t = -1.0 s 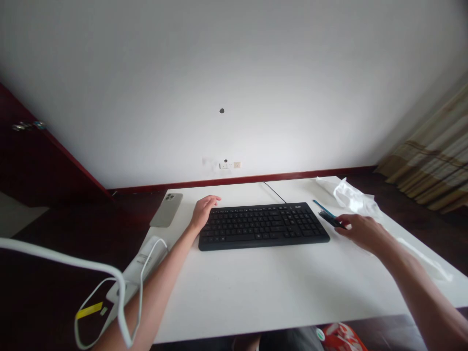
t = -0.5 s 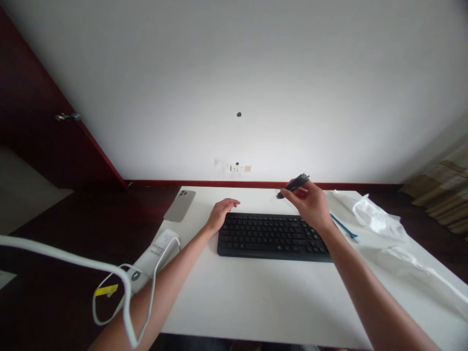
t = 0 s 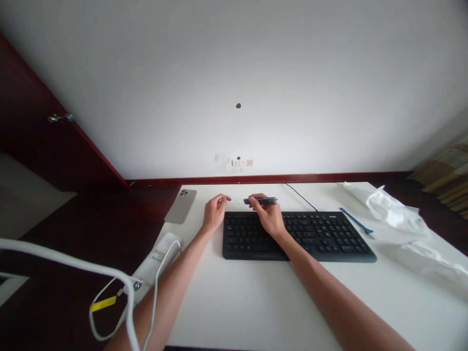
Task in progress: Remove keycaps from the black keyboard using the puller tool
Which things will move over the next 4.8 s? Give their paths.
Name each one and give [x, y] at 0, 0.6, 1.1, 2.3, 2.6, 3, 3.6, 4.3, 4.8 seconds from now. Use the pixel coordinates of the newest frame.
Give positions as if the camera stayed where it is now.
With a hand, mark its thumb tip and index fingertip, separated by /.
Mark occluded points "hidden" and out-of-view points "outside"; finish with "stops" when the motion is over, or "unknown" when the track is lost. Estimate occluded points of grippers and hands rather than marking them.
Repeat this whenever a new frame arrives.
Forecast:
black keycap puller tool: [261, 201] [254, 209] [255, 210] [249, 192] [251, 191] [245, 193] [241, 196] [243, 201] [236, 197]
left hand: [225, 200]/[231, 203] [226, 200]/[232, 203] [228, 198]/[229, 212] [226, 196]/[230, 216] [228, 199]/[230, 217] [228, 199]/[229, 217] [229, 200]/[229, 216] [229, 204]/[229, 210] [227, 208]/[228, 210]
right hand: [252, 199]/[249, 201] [242, 208]/[241, 210] [242, 209]/[243, 213] [237, 193]/[235, 203] [238, 193]/[239, 203] [234, 199]/[241, 209] [232, 203]/[234, 213] [231, 206]/[237, 215] [228, 206]/[233, 212]

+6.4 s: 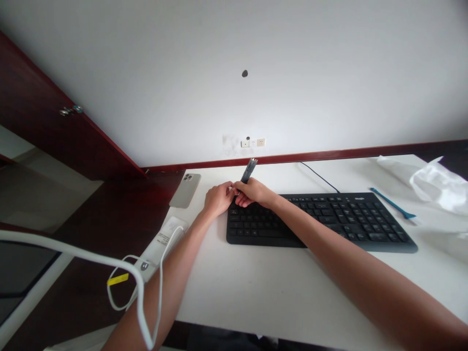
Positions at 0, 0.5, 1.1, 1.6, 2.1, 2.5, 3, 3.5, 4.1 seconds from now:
black keycap puller tool: [247, 174] [252, 183] [249, 181] [253, 177] [251, 181] [250, 184] [270, 170] stops
left hand: [233, 189]/[235, 193] [235, 190]/[236, 192] [235, 190]/[235, 193] [234, 189]/[236, 192] [234, 189]/[236, 192] [234, 188]/[235, 192] [234, 186]/[233, 193] [237, 194]/[238, 194] [237, 200]/[237, 201]
right hand: [233, 187]/[236, 195] [233, 199]/[234, 202] [230, 193]/[238, 202] [235, 191]/[235, 196] [233, 193]/[248, 201] [236, 194]/[249, 201] [248, 172]/[251, 183] [250, 169]/[252, 179] [249, 170]/[253, 180]

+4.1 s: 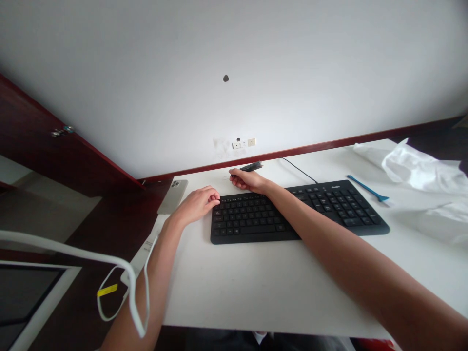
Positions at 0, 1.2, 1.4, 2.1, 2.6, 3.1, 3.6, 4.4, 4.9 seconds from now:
small black keycap: hidden [216, 201] [216, 201] [214, 183] [219, 170] stops
left hand: [218, 201]/[219, 203] [216, 203]/[217, 203] [215, 204]/[217, 204] [214, 187]/[213, 185] [219, 174]/[219, 171] [219, 174]/[219, 165] [221, 172]/[223, 171] [219, 169]/[222, 171] [220, 173]/[220, 172]
right hand: [229, 171]/[234, 180] [228, 172]/[233, 183] [228, 173]/[233, 183] [235, 164]/[236, 173] stops

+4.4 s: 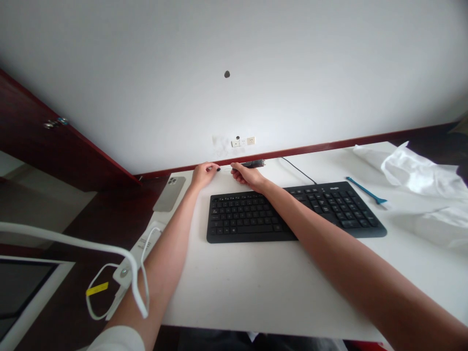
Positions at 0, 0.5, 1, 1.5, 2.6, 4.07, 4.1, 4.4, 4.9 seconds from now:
black keycap puller tool: [249, 165] [249, 165] [250, 165] [251, 165] [241, 161] [229, 176] stops
left hand: [217, 166]/[220, 169] [218, 171]/[218, 170] [217, 173]/[217, 170] [206, 173]/[209, 171] [218, 191]/[222, 201] stops
right hand: [232, 163]/[233, 174] [232, 164]/[233, 174] [232, 164]/[233, 174] [231, 162]/[233, 173] [228, 169]/[228, 167] [220, 183]/[226, 192] [220, 184]/[225, 193] [216, 190]/[222, 196] [215, 188]/[221, 196]

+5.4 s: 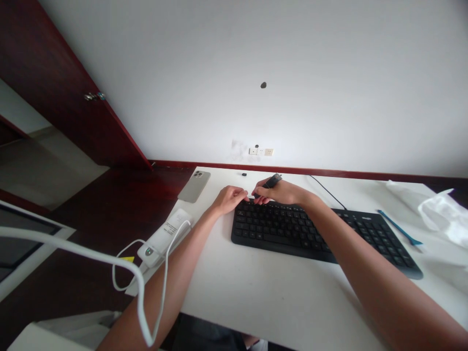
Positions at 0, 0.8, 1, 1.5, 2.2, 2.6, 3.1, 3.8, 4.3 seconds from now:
left hand: [248, 192]/[247, 203] [248, 192]/[246, 202] [248, 193]/[247, 202] [246, 192]/[247, 200] [247, 191]/[247, 201] [247, 191]/[248, 199] [246, 191]/[249, 199] [249, 203]/[245, 204] [250, 204]/[247, 203]

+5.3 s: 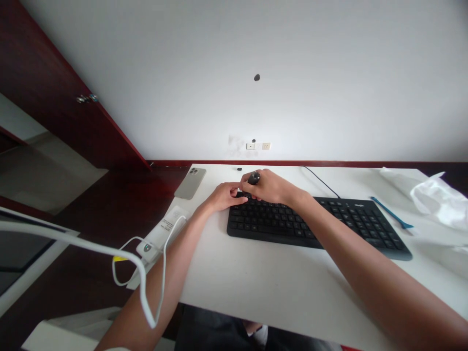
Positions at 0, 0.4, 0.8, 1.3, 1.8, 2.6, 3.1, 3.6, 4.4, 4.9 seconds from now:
black keycap puller tool: [253, 179] [253, 178] [258, 175] [258, 177] [261, 177] [267, 179] [265, 176] [261, 176] [266, 176] [271, 169]
left hand: [246, 200]/[238, 197] [244, 198]/[238, 197] [244, 198]/[245, 196] [245, 198]/[244, 197] [243, 198]/[244, 197] [246, 198]/[244, 197] [244, 196]/[245, 195] stops
right hand: [244, 186]/[246, 195] [244, 184]/[246, 195] [246, 178]/[244, 187] [246, 180]/[248, 190] [245, 182]/[246, 192] [253, 185]/[249, 193] [251, 182]/[249, 189] [244, 185]/[248, 192] [253, 180]/[249, 188] [254, 180]/[255, 184]

